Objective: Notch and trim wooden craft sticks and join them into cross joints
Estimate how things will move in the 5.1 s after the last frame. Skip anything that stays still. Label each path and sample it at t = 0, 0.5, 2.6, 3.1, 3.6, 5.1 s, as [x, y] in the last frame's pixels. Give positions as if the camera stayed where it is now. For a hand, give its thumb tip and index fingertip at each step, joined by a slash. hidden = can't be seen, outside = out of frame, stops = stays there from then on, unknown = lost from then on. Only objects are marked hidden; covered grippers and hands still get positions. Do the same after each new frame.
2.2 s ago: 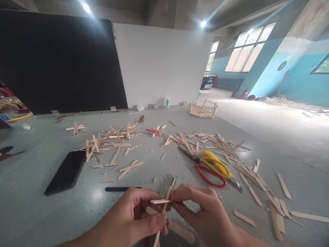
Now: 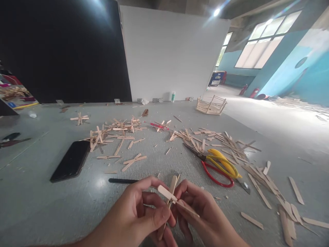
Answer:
wooden craft stick cross: [170, 204] [170, 204] hidden hidden [174, 213] [174, 207]
notched wooden craft stick: [172, 197] [172, 200] [179, 239] [172, 218] [170, 210] [171, 201]
left hand: [177, 203]/[170, 196] [179, 208]/[171, 204] unknown
right hand: [174, 199]/[174, 208] [174, 205]/[176, 217] [187, 227]/[180, 246] [181, 218]/[173, 232] [180, 217]/[176, 228] [184, 207]/[179, 224]

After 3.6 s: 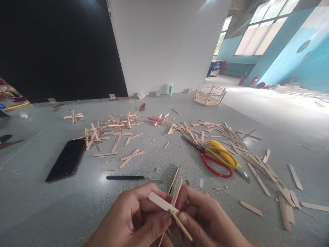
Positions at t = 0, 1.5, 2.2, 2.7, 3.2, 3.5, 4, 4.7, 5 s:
wooden craft stick cross: [172, 210] [172, 203] [170, 204] [171, 204] [172, 205] [169, 200] [167, 197] [166, 198] [162, 203]
notched wooden craft stick: [168, 207] [169, 198] [167, 199] [166, 197] [166, 198] [165, 192] [162, 193] [164, 199] [171, 200]
left hand: [180, 212]/[175, 210] [177, 208]/[177, 214] [177, 208]/[175, 224] [173, 204]/[180, 204] [174, 206]/[165, 203] [171, 201]/[164, 198] [171, 203]/[165, 201] [173, 215]/[162, 186] [172, 215]/[161, 210]
right hand: [177, 214]/[174, 223] [182, 204]/[178, 219] [178, 203]/[175, 220] [181, 197]/[173, 211] [182, 200]/[171, 211] [174, 189]/[170, 207] [164, 193]/[170, 213] [171, 191]/[175, 209] [178, 187]/[181, 208]

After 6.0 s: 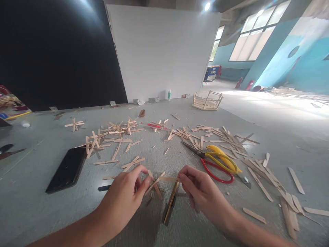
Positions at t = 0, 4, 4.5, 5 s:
notched wooden craft stick: [173, 180] hidden hidden [136, 160]

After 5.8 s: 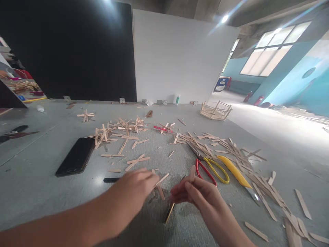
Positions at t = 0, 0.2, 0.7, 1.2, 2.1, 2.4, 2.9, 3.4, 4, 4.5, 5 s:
wooden craft stick cross: [159, 185] [158, 185] [159, 188] [168, 186] [176, 194] [175, 197] [172, 194] [169, 194] [168, 194] [168, 193] [158, 190]
notched wooden craft stick: [191, 176] [185, 174] [173, 189] [187, 175] [189, 240] [186, 239] [181, 237] [177, 240] [180, 236] [211, 190] [202, 178]
right hand: [182, 181]/[174, 193] [182, 178]/[179, 188] [171, 194]/[170, 198] [179, 181]/[182, 191] [186, 210]/[188, 198] [188, 213]/[181, 199] [184, 220]/[184, 197] [183, 219]/[180, 193] [180, 217]/[173, 192] [190, 188]/[187, 200] [205, 184]/[182, 184]

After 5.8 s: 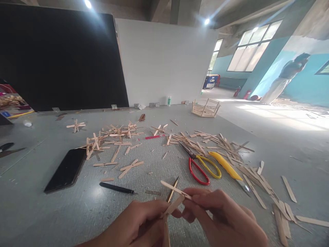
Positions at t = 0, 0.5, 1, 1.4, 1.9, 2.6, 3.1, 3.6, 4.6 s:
wooden craft stick cross: [161, 206] [168, 215] [166, 216] [171, 211] [171, 206] [164, 204] [166, 204] [164, 209] [163, 216]
notched wooden craft stick: [180, 192] [172, 201] [163, 210] [165, 207] [166, 198] [162, 196] [161, 197] [160, 203] [158, 214]

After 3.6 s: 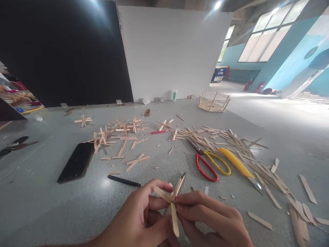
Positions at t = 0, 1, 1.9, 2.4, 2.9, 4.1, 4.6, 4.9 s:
wooden craft stick cross: [173, 204] [172, 211] [176, 214] [178, 216] [176, 215] [173, 208] [174, 196] [172, 191]
notched wooden craft stick: [169, 198] [166, 209] hidden hidden hidden [167, 202] [169, 194] [170, 187]
left hand: [188, 215]/[174, 196] [191, 224]/[173, 210] unknown
right hand: [184, 210]/[179, 222] [183, 224]/[174, 221] unknown

